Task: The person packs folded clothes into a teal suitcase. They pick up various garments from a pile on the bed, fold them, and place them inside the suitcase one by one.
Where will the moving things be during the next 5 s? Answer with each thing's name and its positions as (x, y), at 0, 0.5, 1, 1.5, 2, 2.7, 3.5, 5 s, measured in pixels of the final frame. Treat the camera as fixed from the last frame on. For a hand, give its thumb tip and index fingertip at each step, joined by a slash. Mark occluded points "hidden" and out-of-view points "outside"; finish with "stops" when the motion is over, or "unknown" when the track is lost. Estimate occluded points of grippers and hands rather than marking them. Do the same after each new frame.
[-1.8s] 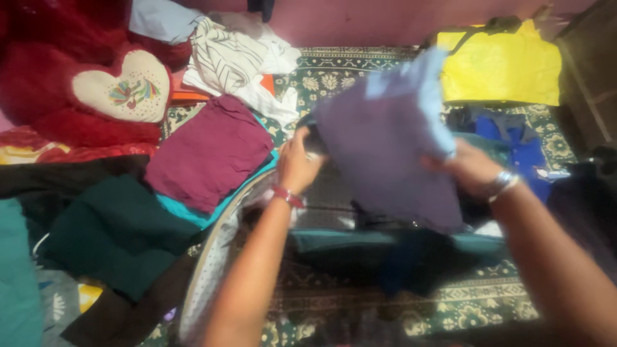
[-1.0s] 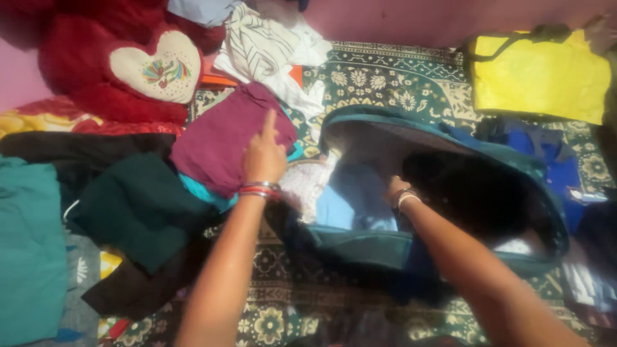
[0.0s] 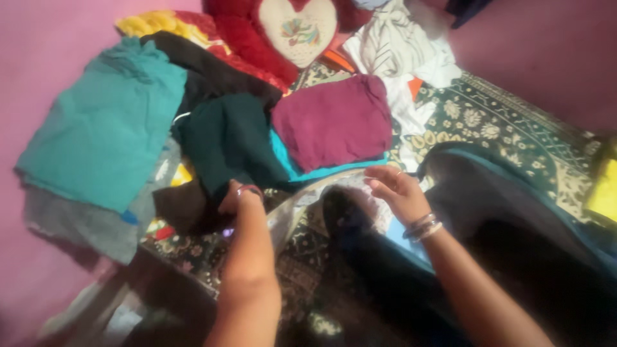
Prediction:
dark green folded garment: (229, 147) (295, 120) (600, 208) (481, 231) (459, 234) (450, 237) (409, 246) (409, 246)
maroon folded garment: (333, 121) (333, 121) (333, 121) (333, 121) (333, 121) (333, 121) (337, 121) (345, 124)
left hand: (236, 179)/(235, 198) (338, 111)/(328, 110) outside (460, 209)/(457, 205) (434, 236)/(449, 233) (427, 252)/(426, 246) (343, 157)/(348, 135) (325, 127)/(314, 124)
right hand: (375, 185)/(370, 171) (376, 190)/(401, 142) outside/(610, 231) (518, 278)/(524, 248) (468, 260)/(464, 244) (426, 273)/(415, 262) (425, 208)/(424, 193) (402, 213)/(401, 201)

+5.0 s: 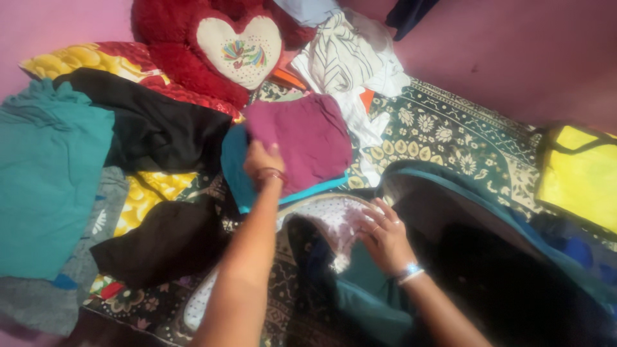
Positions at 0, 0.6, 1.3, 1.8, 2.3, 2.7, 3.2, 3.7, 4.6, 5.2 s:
maroon folded garment: (299, 140) (312, 141) (374, 118) (514, 249) (432, 254) (413, 255) (384, 265) stops
dark navy folded garment: hidden (300, 152) (300, 152) (300, 152) (300, 152) (300, 152) (300, 152) (290, 150) (309, 143) (306, 131)
left hand: (277, 146)/(265, 145) (298, 156)/(303, 145) (386, 108)/(375, 98) (505, 224)/(490, 210) (391, 236)/(385, 228) (398, 233)/(399, 222) (388, 235)/(390, 231) (283, 171)/(254, 163) (305, 159)/(292, 142) (291, 140)/(274, 128)
right hand: (361, 234)/(358, 223) (360, 233)/(358, 224) (410, 224)/(412, 208) (546, 283)/(528, 271) (468, 264)/(466, 259) (439, 272)/(438, 246) (408, 259)/(411, 227) (350, 224)/(347, 196) (350, 235)/(346, 208) (359, 231)/(360, 209)

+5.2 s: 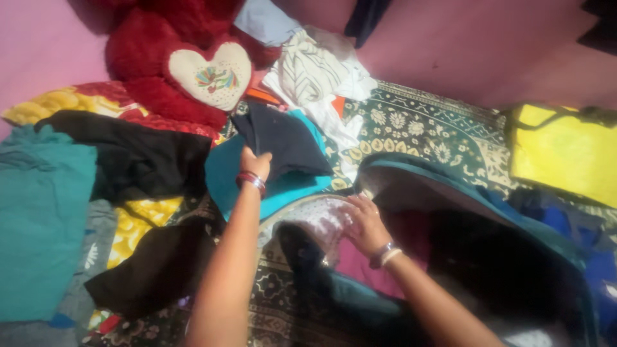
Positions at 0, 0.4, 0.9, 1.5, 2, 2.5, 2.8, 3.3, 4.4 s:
dark navy folded garment: (282, 143) (369, 139) (420, 251) (390, 255) (380, 256) (370, 269) stops
turquoise folded garment: (241, 178) (241, 178) (241, 178) (241, 178) (241, 178) (241, 178) (241, 178) (267, 163) (267, 159)
left hand: (270, 153)/(252, 144) (361, 155)/(365, 124) (381, 253)/(372, 231) (363, 251)/(376, 237) (352, 253)/(364, 230) (383, 230)/(387, 226) (318, 186)/(318, 175) (236, 189)/(211, 196) (237, 165)/(219, 168)
right hand: (343, 228)/(340, 207) (407, 194)/(388, 191) (459, 269)/(465, 260) (401, 291)/(382, 278) (392, 297)/(372, 286) (386, 241)/(384, 225) (351, 248)/(340, 213) (314, 221)/(303, 190) (313, 217)/(314, 195)

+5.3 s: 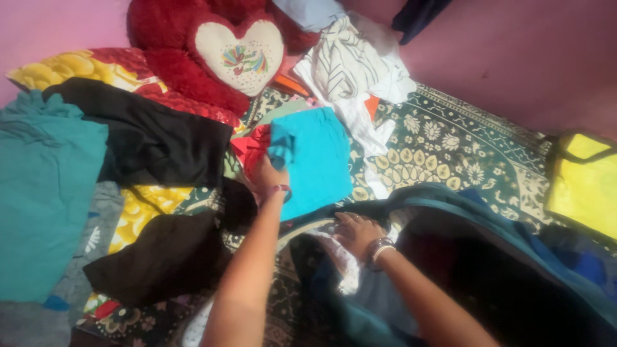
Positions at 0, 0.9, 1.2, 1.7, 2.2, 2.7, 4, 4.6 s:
turquoise folded garment: (310, 162) (605, 250) (462, 271) (393, 256) (397, 277) (409, 281) (413, 267) (401, 267)
left hand: (284, 161)/(270, 154) outside (422, 266)/(416, 243) (341, 296)/(337, 293) (377, 326)/(398, 316) (374, 322)/(398, 279) (414, 343)/(410, 315) (330, 281)/(305, 240)
right hand: (335, 236)/(339, 212) (562, 311)/(516, 266) (515, 329)/(511, 311) (434, 265)/(440, 258) (432, 254)/(431, 238) (416, 345)/(415, 292) (421, 345)/(402, 308) (384, 343)/(375, 298)

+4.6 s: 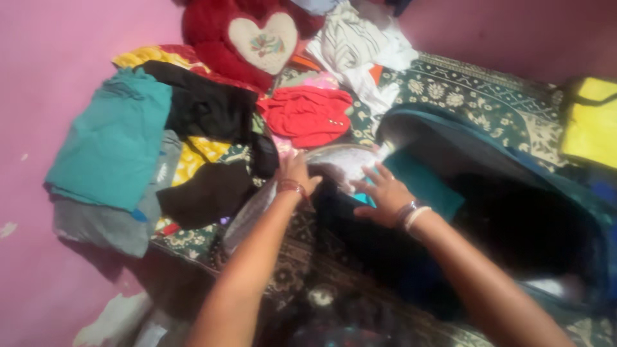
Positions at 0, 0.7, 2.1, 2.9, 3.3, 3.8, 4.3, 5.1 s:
red buttoned garment: (306, 115) (306, 115) (301, 105) (322, 96) (325, 94) (329, 94) (299, 102) (311, 106)
pink garment with gold leaf print: (320, 82) (320, 82) (320, 82) (303, 119) (308, 121) (319, 107) (304, 94) (304, 94)
light green garment: (297, 79) (297, 79) (297, 79) (271, 100) (278, 103) (295, 90) (275, 93) (274, 94)
left hand: (322, 179)/(302, 146) (304, 151)/(302, 155) (280, 114)/(274, 120) (270, 113)/(259, 114) (273, 114)/(261, 120) (303, 102)/(296, 99) (282, 107)/(268, 109) (289, 97)/(283, 84)
right hand: (359, 212)/(352, 180) (311, 183)/(306, 158) (293, 122)/(305, 96) (316, 105)/(316, 105) (321, 108)/(317, 109) (320, 109)/(315, 112) (287, 145)/(290, 128) (319, 127)/(330, 118)

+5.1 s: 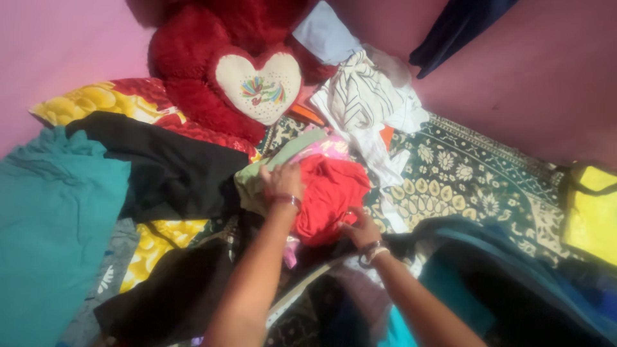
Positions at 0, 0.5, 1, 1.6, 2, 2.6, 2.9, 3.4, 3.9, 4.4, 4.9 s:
red buttoned garment: (330, 196) (331, 199) (388, 208) (455, 323) (427, 302) (425, 303) (424, 300) (441, 306) (432, 311) stops
pink garment with gold leaf print: (326, 149) (326, 149) (326, 149) (326, 149) (326, 149) (326, 149) (326, 149) (326, 149) (312, 187) (305, 192) (316, 193)
light green garment: (268, 169) (268, 169) (268, 169) (268, 169) (268, 169) (268, 169) (268, 169) (268, 169) (268, 169) (272, 156) (266, 170)
left hand: (303, 182)/(295, 165) (313, 191)/(305, 177) (400, 237)/(389, 183) outside/(483, 289) (407, 319)/(408, 296) (394, 332)/(404, 304) (384, 344)/(402, 307) outside/(448, 334) (313, 219)/(288, 200) (286, 192)/(254, 170) (290, 181)/(291, 169)
right hand: (339, 224)/(350, 208) (337, 237)/(344, 215) (399, 229)/(382, 216) (483, 322)/(483, 300) (434, 333)/(444, 299) outside/(413, 314) outside/(410, 314) (420, 342)/(423, 323) (372, 297)/(369, 272) (349, 291)/(346, 258) (348, 293)/(346, 262)

